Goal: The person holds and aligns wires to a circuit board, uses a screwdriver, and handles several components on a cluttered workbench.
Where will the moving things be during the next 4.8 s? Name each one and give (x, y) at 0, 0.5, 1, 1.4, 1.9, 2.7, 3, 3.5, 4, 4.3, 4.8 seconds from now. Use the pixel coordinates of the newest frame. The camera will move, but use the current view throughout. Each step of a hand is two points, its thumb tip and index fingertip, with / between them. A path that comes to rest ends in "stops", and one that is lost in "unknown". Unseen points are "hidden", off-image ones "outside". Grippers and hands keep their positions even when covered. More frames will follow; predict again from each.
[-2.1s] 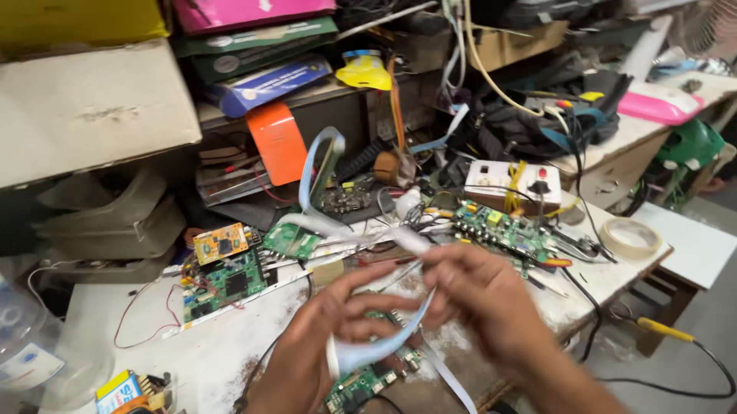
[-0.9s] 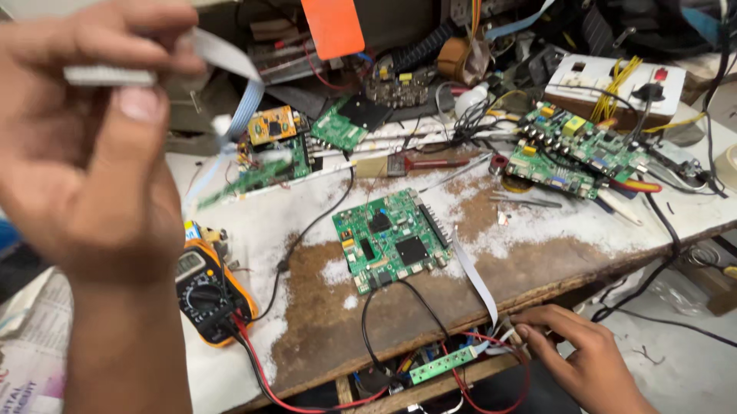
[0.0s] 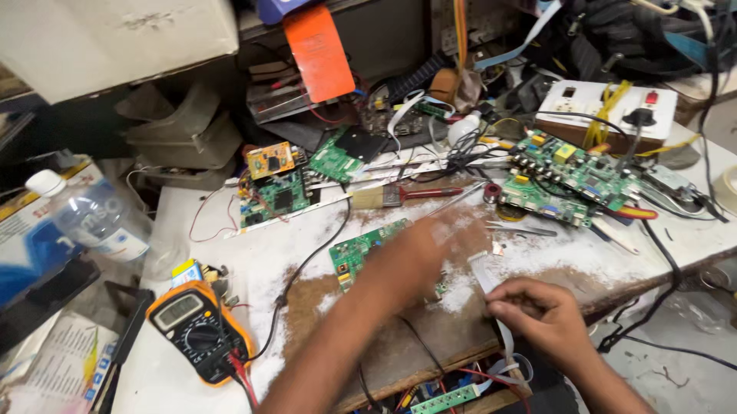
long white ribbon cable with green button strip: (500, 316) (417, 355) (414, 354) (402, 359) outside (433, 282) (441, 291) (442, 302) (442, 323) (439, 327) (439, 335)
left hand: (437, 260)/(455, 239) (353, 311)/(368, 287) (357, 304)/(361, 288) (355, 316)/(359, 299) outside/(404, 384) (365, 298)/(364, 288) (366, 297)/(366, 288) (365, 297)/(370, 288) (359, 296)/(368, 294) (358, 300)/(370, 294) (366, 305)/(366, 300)
right hand: (495, 310)/(492, 300) (464, 334)/(454, 302) (465, 321)/(458, 309) (471, 319)/(464, 309) (500, 408)/(495, 377) (530, 249)/(509, 259) (521, 244)/(497, 243) (519, 245)/(493, 244) (518, 246)/(494, 246) (515, 249)/(494, 247) (515, 262)/(495, 255)

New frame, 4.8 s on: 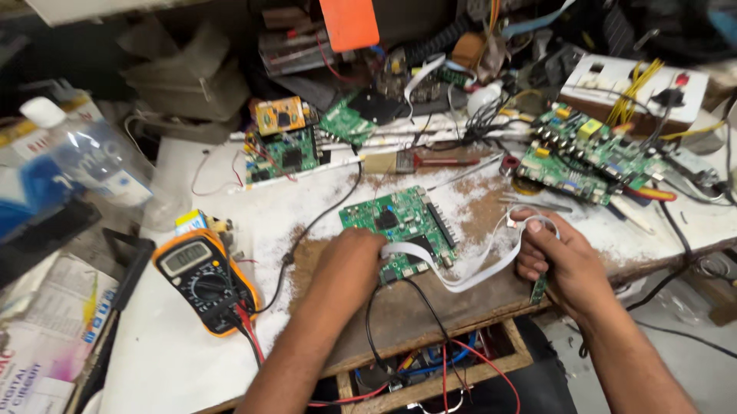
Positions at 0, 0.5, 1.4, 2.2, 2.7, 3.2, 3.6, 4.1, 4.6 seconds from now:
long white ribbon cable with green button strip: (463, 284) (440, 340) (369, 295) (392, 299) (377, 293) (361, 298) (322, 297) (262, 253) (281, 276)
black power adapter: hidden hidden (536, 42) (570, 40) (573, 64) (575, 74) (568, 77) (562, 71) (562, 71)
thin black wire with small connector: hidden hidden (414, 135) (414, 135) (414, 135) (414, 135) (414, 135) (409, 130) (411, 116)
left hand: (381, 259)/(382, 253) (370, 307)/(397, 232) (354, 281)/(344, 261) (359, 254)/(348, 244) (352, 298)/(354, 288) (325, 350)/(334, 338) (278, 331)/(295, 311) (242, 265)/(216, 264) (180, 152)/(153, 175)
right hand: (535, 225)/(514, 218) (510, 255)/(509, 228) (531, 57)/(549, 41) (560, 57)/(593, 43) (583, 72)/(608, 54) (581, 96)/(592, 51) (565, 100)/(568, 57) (417, 132)/(402, 125) (416, 117)/(407, 108)

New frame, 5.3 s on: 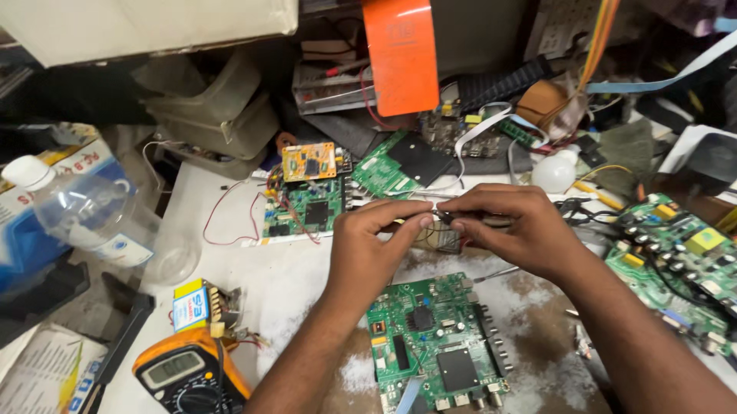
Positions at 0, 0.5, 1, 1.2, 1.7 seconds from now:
thin black wire with small connector: (443, 215) (433, 224) (433, 215) (448, 200) (517, 148)
left hand: (425, 223)/(426, 204) (418, 229)/(419, 214) (415, 232)/(417, 216) (419, 240)/(401, 184) outside
right hand: (457, 228)/(444, 207) (447, 237)/(431, 201) (429, 238)/(426, 215) (445, 223)/(449, 208) (519, 171)/(518, 161)

